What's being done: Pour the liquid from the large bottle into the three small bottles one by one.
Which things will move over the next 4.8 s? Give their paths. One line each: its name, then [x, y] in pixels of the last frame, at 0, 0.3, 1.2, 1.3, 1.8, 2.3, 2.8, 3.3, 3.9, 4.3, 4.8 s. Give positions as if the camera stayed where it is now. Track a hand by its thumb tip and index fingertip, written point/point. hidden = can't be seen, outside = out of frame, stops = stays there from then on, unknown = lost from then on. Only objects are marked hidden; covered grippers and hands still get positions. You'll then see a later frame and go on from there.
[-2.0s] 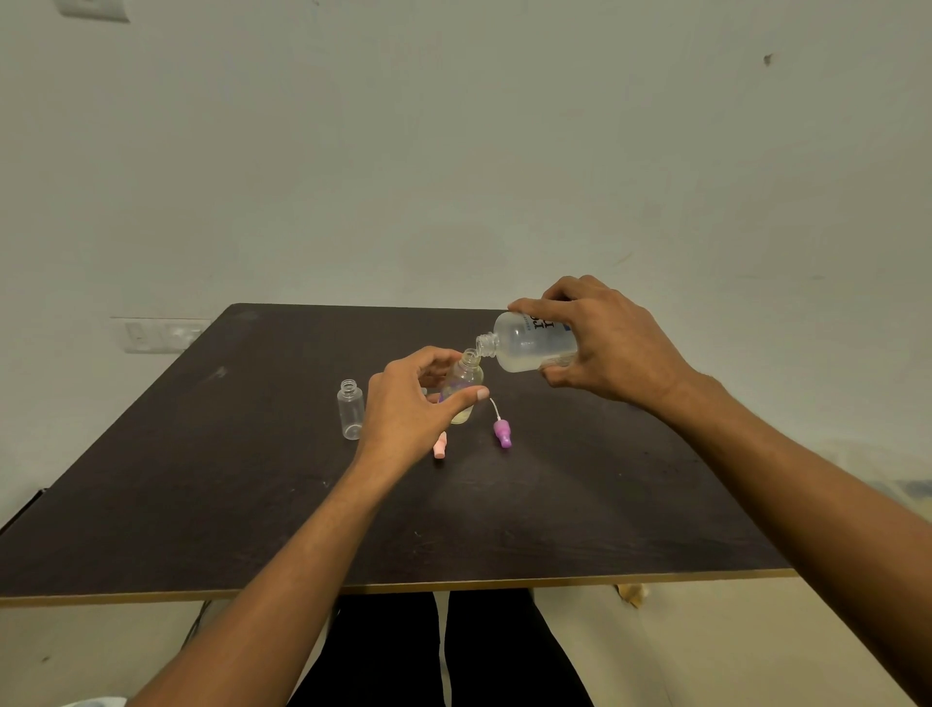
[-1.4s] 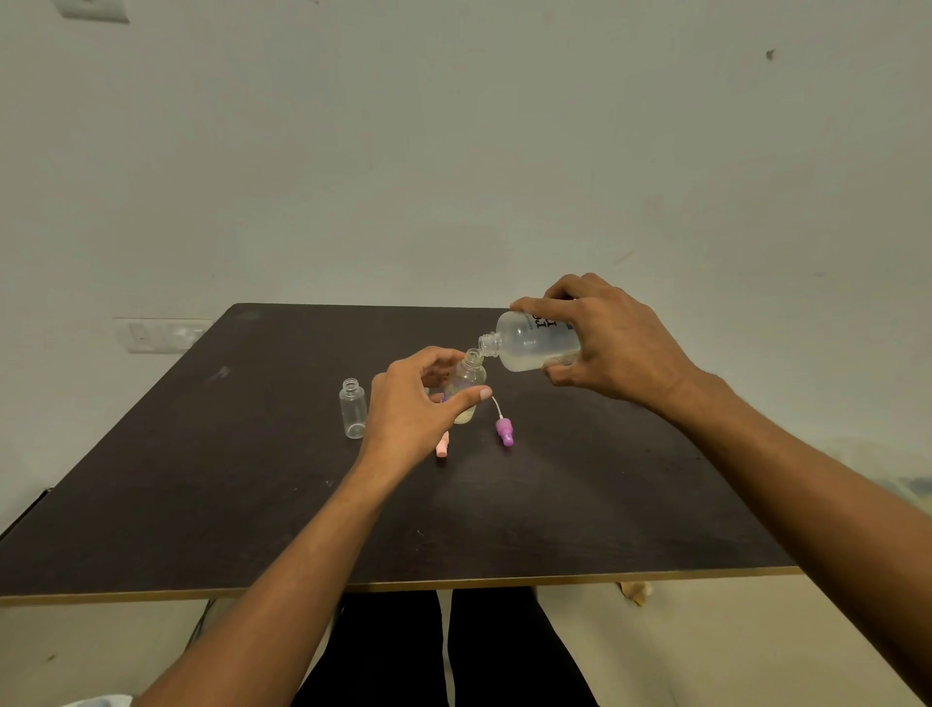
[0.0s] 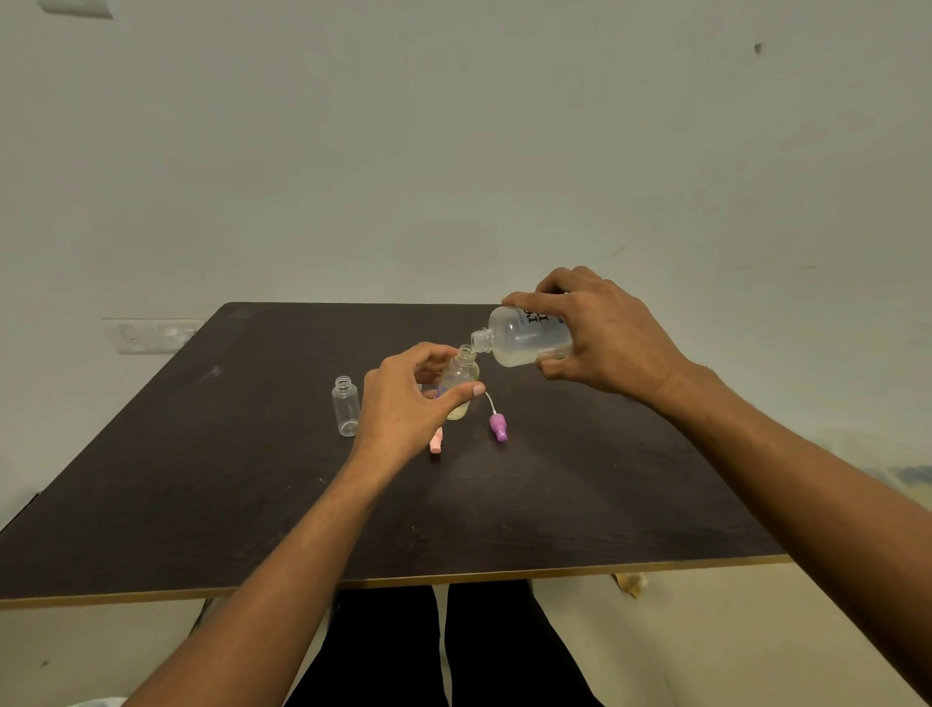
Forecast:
large clear plastic bottle with label: [529, 335] [528, 334] [528, 336] [530, 338] [544, 362] [575, 369] [595, 375] [604, 380] [600, 382] [587, 373] [572, 371]
small squat clear bottle: [460, 382] [460, 382] [460, 384] [460, 382] [471, 379] [482, 387] [480, 386] [479, 395] [478, 400] stops
left hand: [483, 383]/[455, 349] [483, 382]/[455, 350] [482, 383]/[455, 350] [483, 382]/[457, 351] [493, 380]/[467, 350] [502, 388]/[479, 364] [491, 386]/[473, 366] [490, 394]/[473, 376] [491, 402]/[468, 370] [455, 372]/[429, 330] [419, 398]/[390, 359]
right hand: [540, 356]/[511, 290] [540, 357]/[510, 291] [542, 358]/[512, 296] [540, 362]/[511, 301] [526, 376]/[536, 327] [559, 375]/[576, 335] [580, 382]/[596, 339] [593, 385]/[604, 341] [584, 389]/[599, 344] [571, 380]/[588, 332] [558, 379]/[572, 332]

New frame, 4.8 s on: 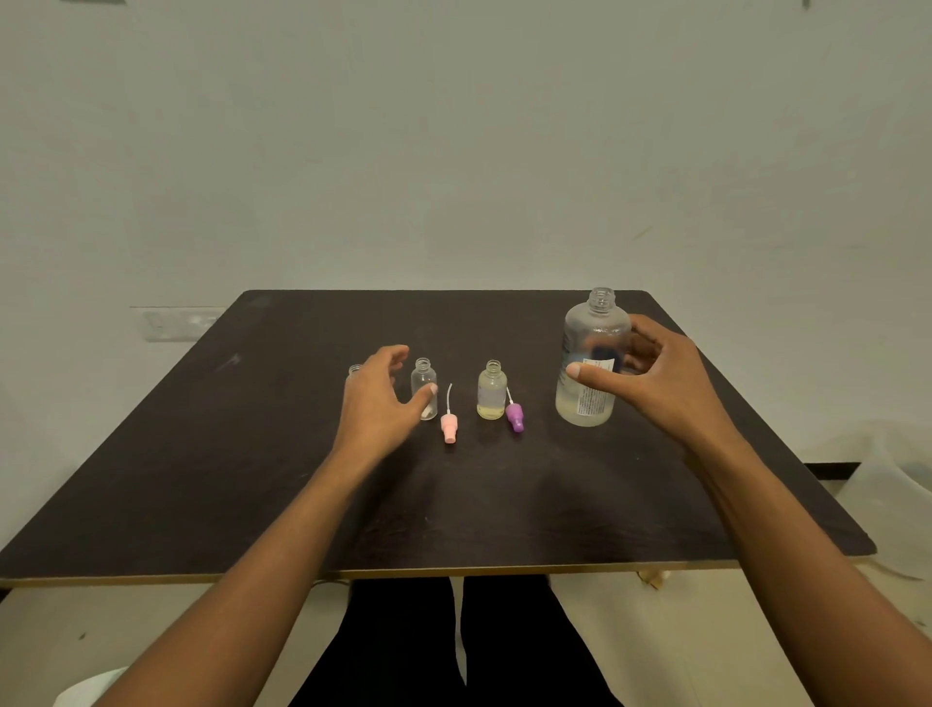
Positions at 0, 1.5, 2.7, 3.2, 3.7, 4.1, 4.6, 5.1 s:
large clear plastic bottle with label: [593, 361] [565, 340] [548, 317] stops
small clear bottle with pale label: [424, 388] [470, 362] stops
left hand: [433, 388]/[404, 347] [482, 368]/[465, 328] [491, 372]/[471, 335] stops
right hand: [578, 370]/[594, 320] [552, 371]/[559, 300] [556, 346]/[529, 276] [554, 344]/[526, 272] stops

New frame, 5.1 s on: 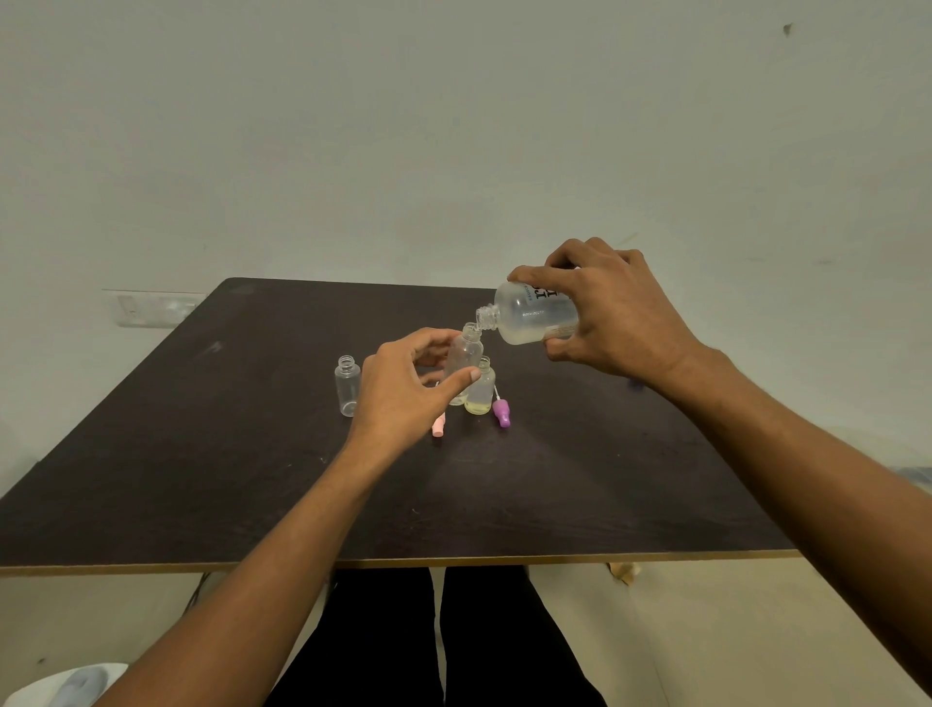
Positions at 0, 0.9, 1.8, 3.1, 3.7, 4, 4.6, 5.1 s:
large clear plastic bottle with label: [534, 312] [528, 309] [524, 308] [524, 305] [524, 306] [524, 306] [525, 309] [535, 339]
right hand: [544, 339]/[518, 268] [539, 337]/[513, 266] [536, 334]/[507, 264] [539, 331]/[509, 263] [539, 332]/[507, 264] [538, 333]/[508, 264] [538, 335]/[510, 267] [516, 362]/[525, 303]

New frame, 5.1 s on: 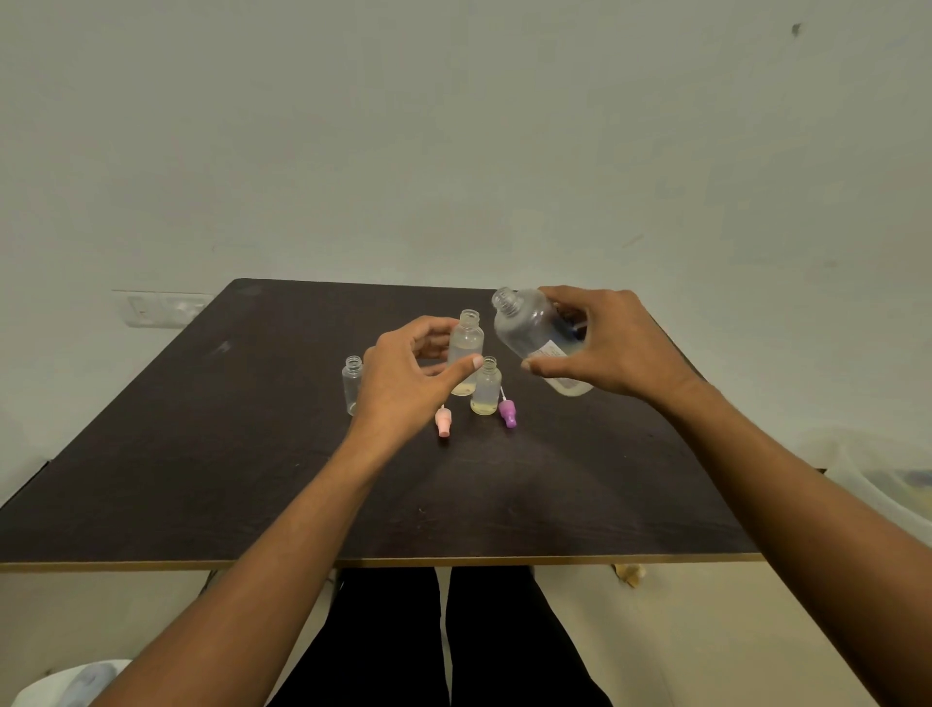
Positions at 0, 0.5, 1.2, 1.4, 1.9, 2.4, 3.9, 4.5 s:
large clear plastic bottle with label: [543, 340] [550, 347] [567, 363] [575, 366] [577, 371] [570, 368] [556, 305] [529, 289]
small clear bottle with pale label: [465, 351] [465, 353] [429, 372] [430, 375] [430, 377] [427, 388] stops
small slim clear bottle: [352, 383] [352, 383] [352, 383] [352, 383] [352, 383] [352, 383] [452, 311] [461, 318]
left hand: [480, 357]/[461, 326] [473, 358]/[457, 330] [430, 379]/[422, 356] [428, 384]/[422, 359] [433, 386]/[416, 352] [365, 362]/[339, 321] [462, 317]/[451, 289] [472, 326]/[461, 297]
right hand: [524, 363]/[533, 304] [534, 351]/[547, 306] [555, 376]/[565, 324] [563, 377]/[571, 326] [565, 382]/[572, 330] [557, 377]/[568, 324] [538, 314]/[554, 270] [516, 322]/[520, 253]

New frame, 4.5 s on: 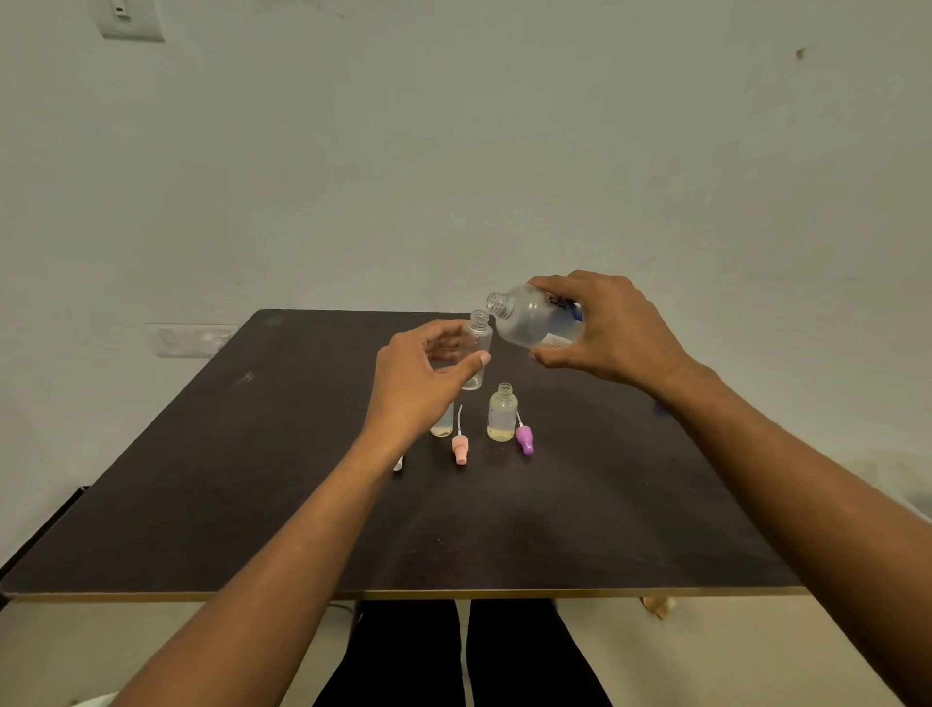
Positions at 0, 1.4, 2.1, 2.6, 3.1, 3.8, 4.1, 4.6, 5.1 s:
right hand: [530, 351]/[532, 283] [546, 335]/[520, 267] [551, 329]/[523, 262] [552, 329]/[522, 261] [553, 329]/[524, 263] [558, 329]/[526, 263] stops

